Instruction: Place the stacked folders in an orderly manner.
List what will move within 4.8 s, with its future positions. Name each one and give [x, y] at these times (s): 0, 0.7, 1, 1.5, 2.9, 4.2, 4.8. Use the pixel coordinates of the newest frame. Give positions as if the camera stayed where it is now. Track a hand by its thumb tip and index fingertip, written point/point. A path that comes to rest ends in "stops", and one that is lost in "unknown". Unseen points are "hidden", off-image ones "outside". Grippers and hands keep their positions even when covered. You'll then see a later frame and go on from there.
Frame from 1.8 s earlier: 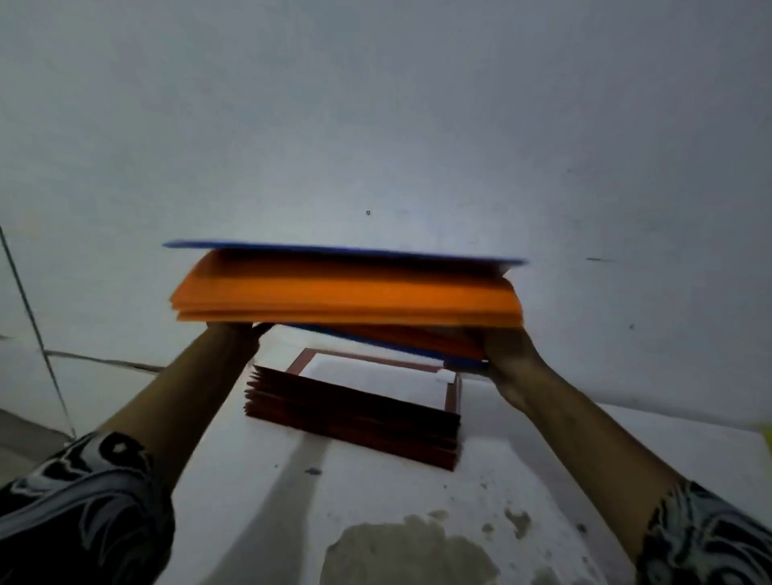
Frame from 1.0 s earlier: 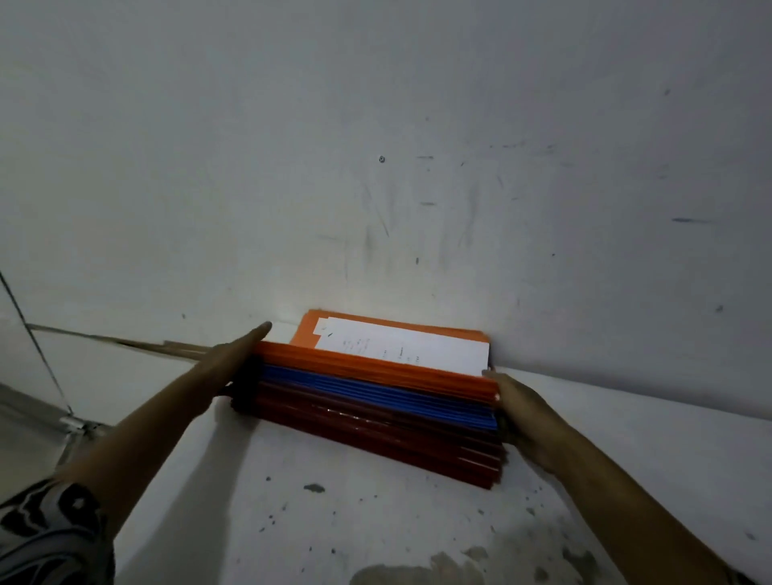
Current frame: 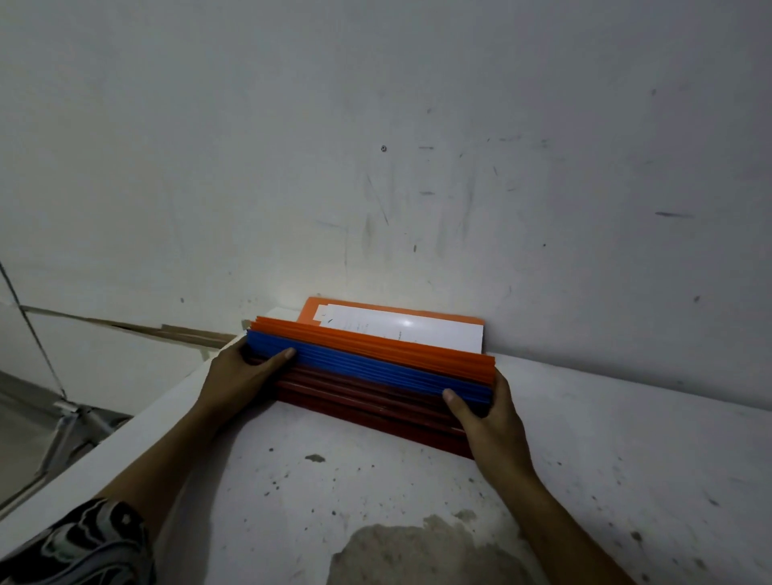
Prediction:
orange and blue folder bundle: [374, 356] [377, 355] [376, 351] [376, 351] [350, 337] stops
left hand: [292, 348]/[281, 339] [284, 343]/[280, 342] [270, 333]/[274, 339] [294, 367]/[279, 340] [358, 406]/[302, 339] outside outside
right hand: [445, 390]/[477, 363] [461, 389]/[489, 353] [471, 385]/[478, 355] [436, 419]/[474, 359] [620, 444]/[569, 408] outside outside

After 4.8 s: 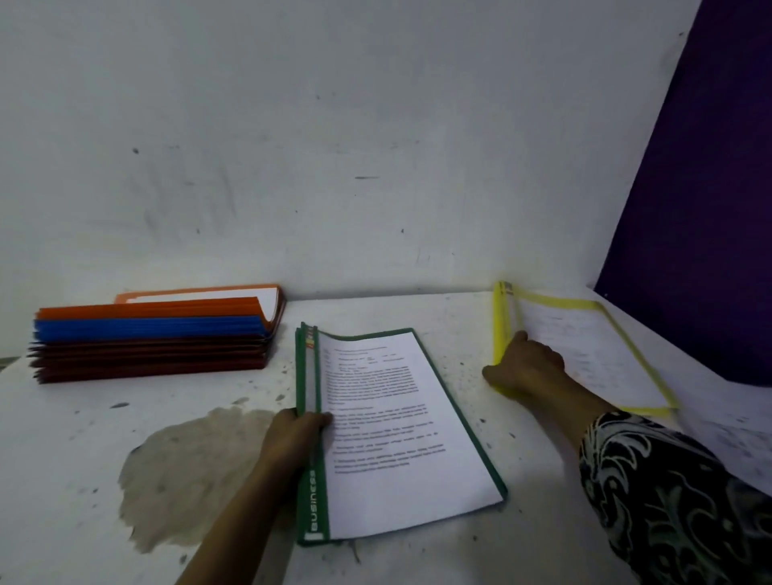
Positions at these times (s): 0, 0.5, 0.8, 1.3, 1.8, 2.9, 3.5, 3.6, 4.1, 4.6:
green folders: [386, 428] [389, 424] [330, 467] [375, 458] [367, 339] [377, 327] [275, 199] [226, 156] [168, 195] [184, 313]
yellow folders: [577, 350] [528, 350] [417, 398] [384, 418] [390, 309] [379, 329] [266, 212] [220, 173] [170, 202] [189, 286]
left hand: [325, 420]/[323, 420] [328, 417]/[322, 418] [325, 379]/[329, 404] [329, 411]/[331, 404] [319, 348]/[314, 305] [311, 342]/[295, 314] [177, 250]/[181, 252] [151, 219]/[155, 220] [38, 241]/[39, 243] [66, 297]/[68, 313]
right hand: [485, 373]/[527, 338] [477, 378]/[478, 354] [342, 464]/[348, 390] [396, 386]/[431, 356] [446, 317]/[437, 303] [410, 391]/[418, 371] [328, 300]/[336, 277] [295, 252]/[304, 231] [242, 199]/[248, 186] [252, 290]/[256, 292]

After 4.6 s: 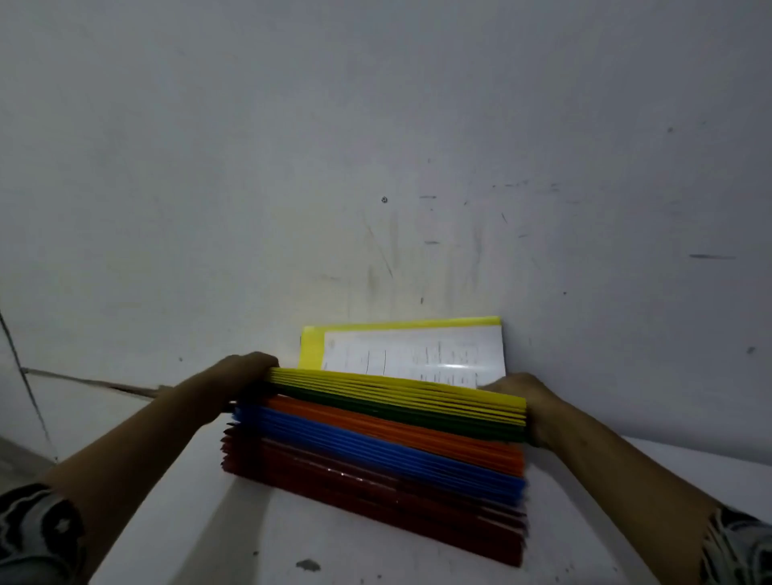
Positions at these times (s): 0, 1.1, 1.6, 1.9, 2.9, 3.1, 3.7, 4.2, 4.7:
left hand: [275, 363]/[272, 382] [270, 389]/[272, 399] [286, 411]/[271, 400] [296, 448]/[277, 401] [318, 520]/[274, 469] [443, 578]/[389, 507] unknown
right hand: [482, 397]/[481, 398] [494, 432]/[498, 399] [467, 500]/[489, 409] [473, 521]/[493, 412] [565, 505]/[554, 487] outside/[717, 561] unknown

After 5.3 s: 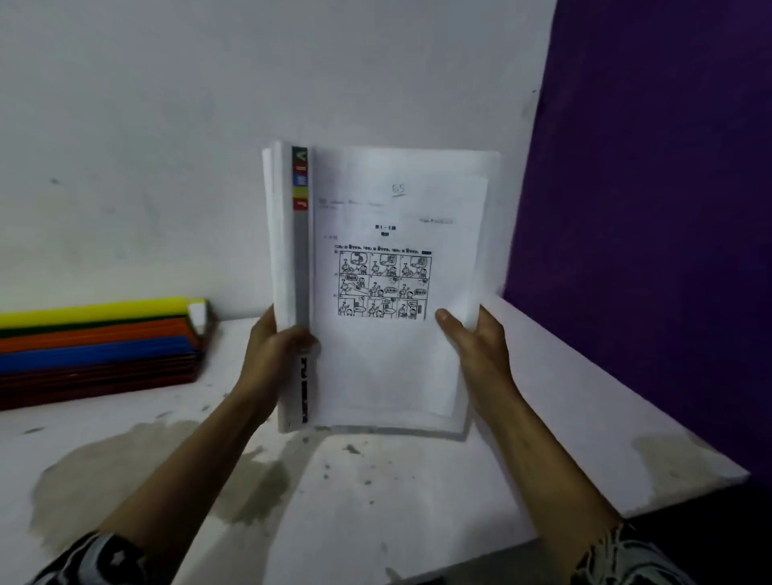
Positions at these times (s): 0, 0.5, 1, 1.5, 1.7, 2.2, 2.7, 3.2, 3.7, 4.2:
white folders: [380, 289] [330, 334] [316, 326] [136, 253] [87, 211] [87, 256] [108, 297] [103, 301] [103, 299] [112, 303]
left hand: [307, 343]/[309, 322] [284, 311]/[269, 294] [259, 327]/[250, 314] [91, 295]/[89, 289] outside outside outside outside outside outside/[0, 336]
right hand: [436, 314]/[435, 305] [379, 317]/[380, 306] [361, 404]/[374, 392] [227, 311]/[226, 308] [196, 243]/[193, 243] [160, 252]/[167, 246] [193, 280]/[196, 283] [172, 287]/[170, 306] [159, 298]/[164, 306] [159, 295]/[173, 293]

